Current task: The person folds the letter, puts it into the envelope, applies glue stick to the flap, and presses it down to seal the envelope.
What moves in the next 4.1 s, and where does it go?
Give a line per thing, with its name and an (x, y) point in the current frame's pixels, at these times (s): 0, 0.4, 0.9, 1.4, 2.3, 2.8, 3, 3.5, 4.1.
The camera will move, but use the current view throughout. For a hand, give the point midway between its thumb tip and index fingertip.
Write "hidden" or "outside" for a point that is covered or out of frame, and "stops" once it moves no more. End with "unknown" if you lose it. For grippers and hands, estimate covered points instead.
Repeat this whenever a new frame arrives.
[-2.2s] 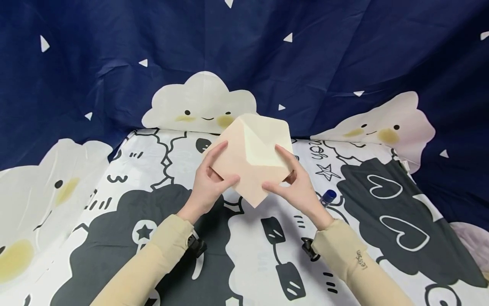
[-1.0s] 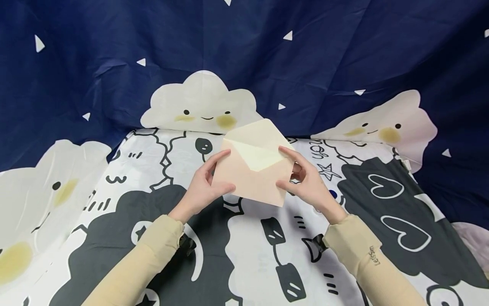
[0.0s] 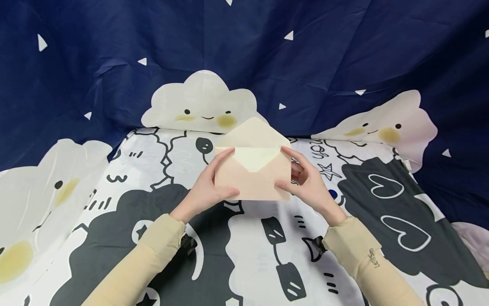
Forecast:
right hand: (284, 165) (285, 168) (286, 168) (285, 167) (283, 167) (284, 168) (283, 170) (280, 174) (279, 177)

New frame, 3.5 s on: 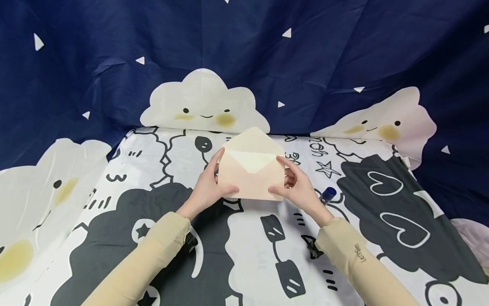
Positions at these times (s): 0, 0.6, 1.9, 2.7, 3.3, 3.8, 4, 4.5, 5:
pale pink envelope with letter: (252, 168) (251, 172) (251, 178) (252, 182) (252, 186) (252, 187) stops
left hand: (237, 168) (237, 172) (238, 176) (239, 181) (239, 185) (239, 187) stops
right hand: (279, 172) (278, 176) (277, 181) (277, 186) (275, 189) (275, 191) stops

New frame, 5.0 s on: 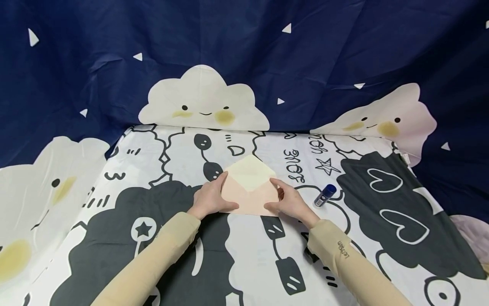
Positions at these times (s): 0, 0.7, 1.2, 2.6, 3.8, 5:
right hand: (273, 192) (273, 193) (274, 194) (273, 194) (300, 179) (324, 190)

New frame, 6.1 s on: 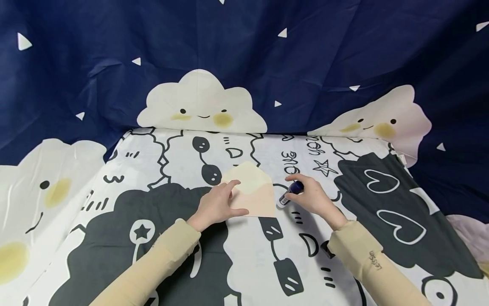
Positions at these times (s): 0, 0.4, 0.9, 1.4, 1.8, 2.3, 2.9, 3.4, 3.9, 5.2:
blue and white glue stick: (287, 196) (278, 196) (268, 195) (260, 198) (255, 198) (254, 197) (253, 196) (252, 195) (252, 191) (252, 189)
blue glue stick cap: (297, 187) (289, 186) (279, 185) (271, 188) (268, 187) (267, 187) (266, 186) (268, 185) stops
left hand: (250, 197) (254, 199) (260, 200) (264, 201) (266, 200) (267, 201) (265, 195) (262, 192) stops
right hand: (291, 186) (283, 186) (273, 185) (264, 188) (261, 188) (258, 188) (259, 186) (259, 185) (262, 183) (270, 186)

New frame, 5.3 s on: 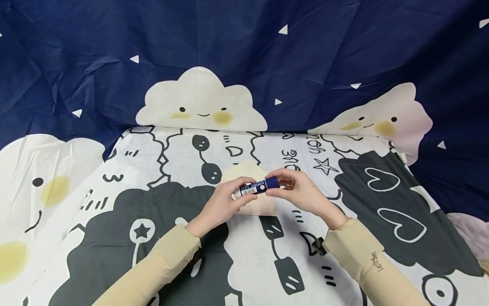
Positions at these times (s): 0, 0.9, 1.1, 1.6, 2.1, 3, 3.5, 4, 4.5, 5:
blue and white glue stick: (253, 188) (251, 188) (249, 189) (244, 185) (243, 183) stops
blue glue stick cap: (272, 183) (273, 182) (278, 181) (288, 177) (293, 177) (301, 182) (305, 185) (309, 191) (310, 194) (309, 195)
left hand: (262, 191) (261, 191) (258, 191) (252, 188) (251, 186) stops
right hand: (271, 186) (271, 186) (278, 184) (287, 179) (292, 179) (301, 183) (305, 187) (309, 192) (311, 195) (309, 196)

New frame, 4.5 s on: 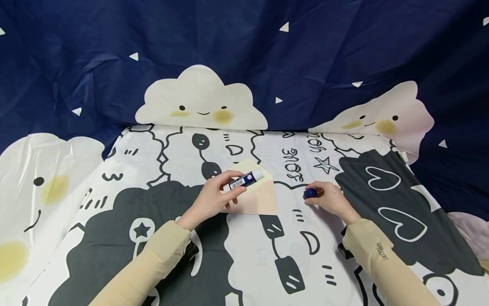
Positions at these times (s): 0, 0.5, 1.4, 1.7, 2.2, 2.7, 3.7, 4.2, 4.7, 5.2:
right hand: (311, 194) (310, 195) (308, 197) (308, 197) (308, 197) (309, 195) (302, 184) (289, 181) (274, 179) (267, 175)

